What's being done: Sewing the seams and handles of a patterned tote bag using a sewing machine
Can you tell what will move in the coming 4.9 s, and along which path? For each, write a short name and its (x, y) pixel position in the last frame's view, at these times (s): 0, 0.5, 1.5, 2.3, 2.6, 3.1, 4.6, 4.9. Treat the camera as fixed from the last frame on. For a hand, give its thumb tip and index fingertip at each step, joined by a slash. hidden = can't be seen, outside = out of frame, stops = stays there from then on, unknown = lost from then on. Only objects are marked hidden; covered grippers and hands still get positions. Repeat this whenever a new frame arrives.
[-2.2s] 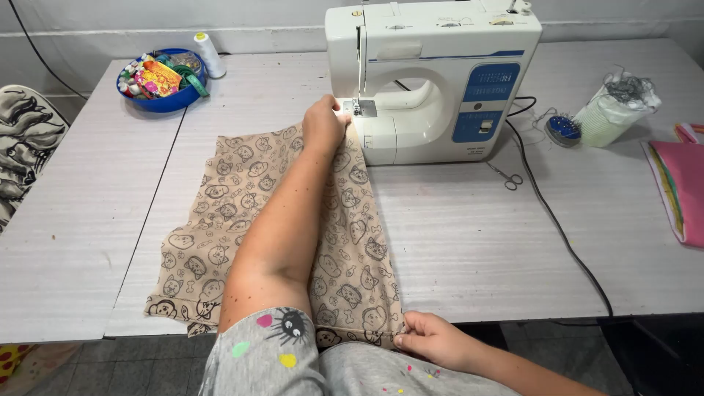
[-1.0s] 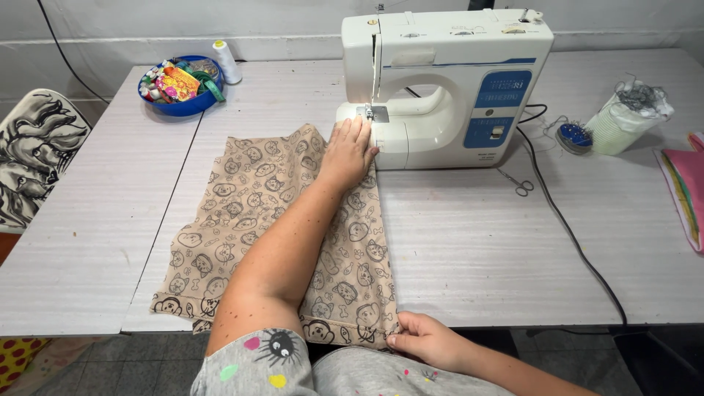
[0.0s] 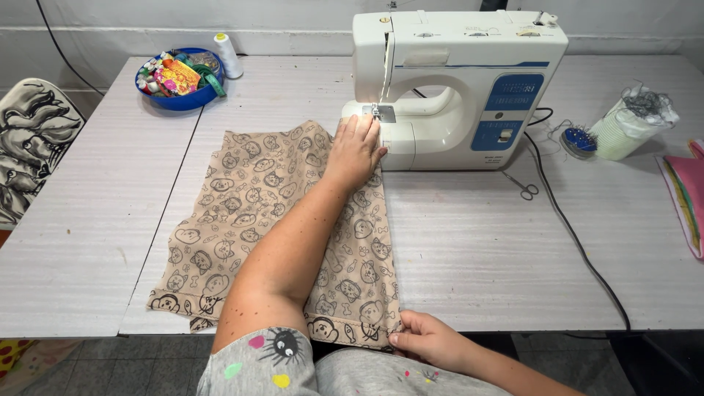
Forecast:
right hand: (390, 338)/(391, 342) (391, 337)/(393, 340) (391, 335)/(393, 337) (413, 80)/(409, 77) (405, 73)/(401, 70) (411, 87)/(404, 84) (369, 304)/(367, 299) (383, 275)/(396, 290)

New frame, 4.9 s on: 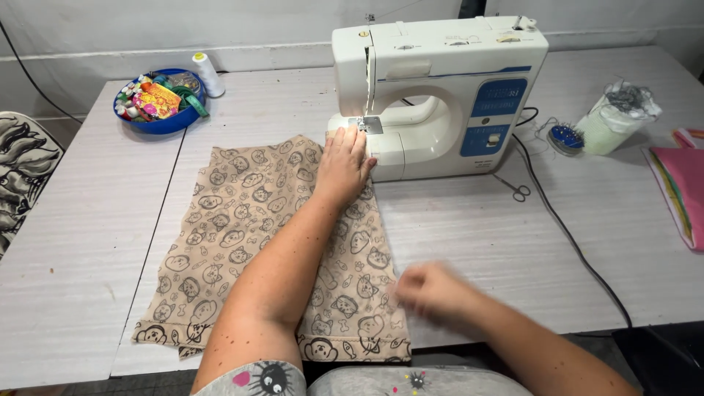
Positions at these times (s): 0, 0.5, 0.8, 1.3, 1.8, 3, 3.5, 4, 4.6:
right hand: (385, 291)/(400, 305) (479, 157)/(482, 143) (482, 154)/(483, 147) (483, 154)/(483, 146) (397, 232)/(397, 220) (385, 356)/(399, 365) (387, 355)/(400, 366) (386, 354)/(399, 368) (384, 354)/(392, 365)

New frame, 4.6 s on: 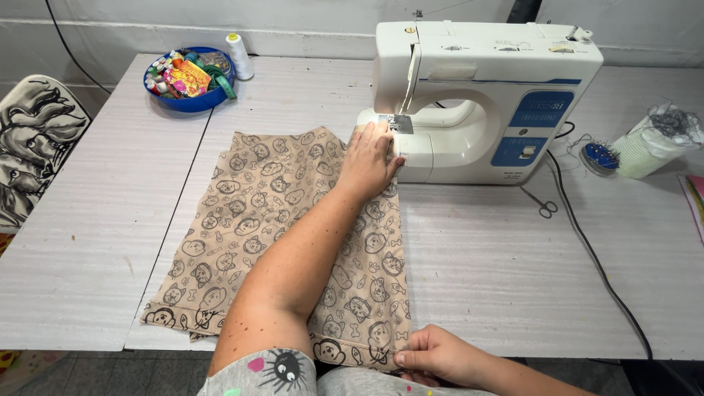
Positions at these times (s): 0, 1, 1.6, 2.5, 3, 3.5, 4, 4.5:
beige patterned tote bag with black handles: (289, 242) (288, 237) (287, 232) (288, 229) (287, 226) stops
left hand: (406, 157)/(392, 141) (405, 152)/(391, 141) (405, 147)/(391, 133) (405, 145)/(388, 138) (403, 142)/(387, 134) (404, 142)/(386, 135) (402, 138)/(384, 137) (400, 151)/(386, 148)
right hand: (394, 359)/(400, 371) (393, 355)/(403, 367) (391, 353)/(402, 362) (391, 350)/(403, 359) (390, 347)/(420, 347) (390, 343)/(415, 348) (390, 338)/(402, 349) (389, 334)/(403, 343)

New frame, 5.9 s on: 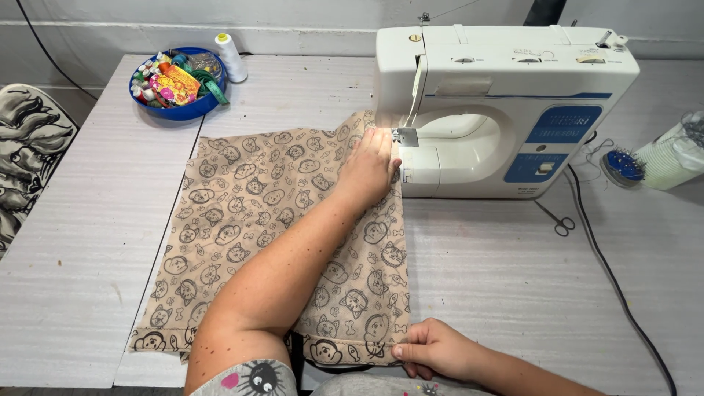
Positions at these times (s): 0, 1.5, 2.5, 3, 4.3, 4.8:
beige patterned tote bag with black handles: (282, 241) (282, 229) (282, 223) (283, 218) (284, 208) (284, 202)
left hand: (399, 160)/(388, 131) (403, 168)/(391, 133) (404, 160)/(387, 129) (404, 158)/(387, 121) (402, 145)/(384, 117) (402, 192)/(391, 161)
right hand: (392, 352)/(403, 366) (389, 330)/(402, 349) (390, 321)/(401, 342) (390, 316)/(402, 336) (395, 301)/(405, 322) (392, 294)/(402, 314)

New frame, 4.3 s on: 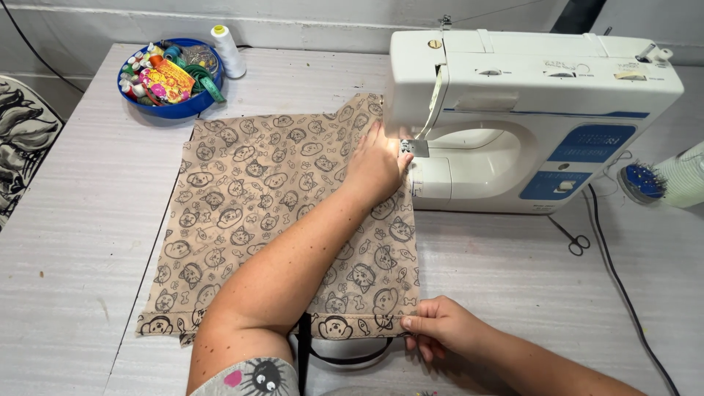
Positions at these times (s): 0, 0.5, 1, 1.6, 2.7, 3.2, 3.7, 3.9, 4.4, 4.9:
beige patterned tote bag with black handles: (285, 220) (285, 214) (284, 209) (284, 204) (283, 195) (283, 187) (281, 171) (282, 170) stops
left hand: (413, 156)/(394, 124) (412, 208)/(401, 173) (402, 205)/(399, 166) (393, 196)/(400, 160) (405, 185)/(396, 147) (402, 174)/(394, 137) (395, 149)/(383, 125) (395, 150)/(385, 126) (382, 189)/(393, 157) (396, 186)/(394, 155)
right hand: (401, 322)/(411, 345) (398, 313)/(408, 335) (396, 306)/(406, 327) (396, 297)/(404, 316) (392, 281)/(401, 301) (391, 270)/(399, 290) (388, 250)/(395, 263) (389, 248)/(395, 260) (382, 242)/(386, 260) (384, 240)/(388, 255)

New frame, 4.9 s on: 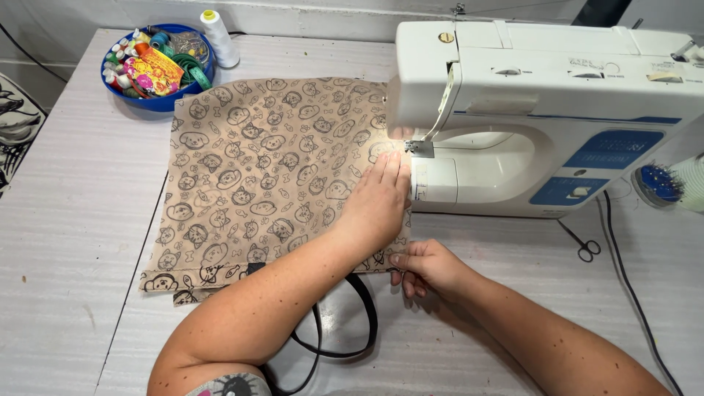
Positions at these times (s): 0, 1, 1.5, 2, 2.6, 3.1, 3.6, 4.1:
beige patterned tote bag with black handles: (280, 177) (281, 173) (281, 168) (279, 170) (278, 162) (280, 161) stops
left hand: (407, 204)/(405, 168) (406, 195)/(403, 161) (407, 225)/(406, 193) (406, 225)/(405, 192) (396, 203)/(406, 176) (395, 201)/(408, 174) (404, 248)/(407, 198) (403, 250)/(401, 198)
right hand: (390, 259)/(394, 276) (389, 249)/(393, 264) (394, 246)/(396, 255) (388, 240)/(388, 250) (389, 221)/(392, 233) (399, 219)/(396, 239) (399, 217)/(397, 234) (404, 218)/(398, 232)

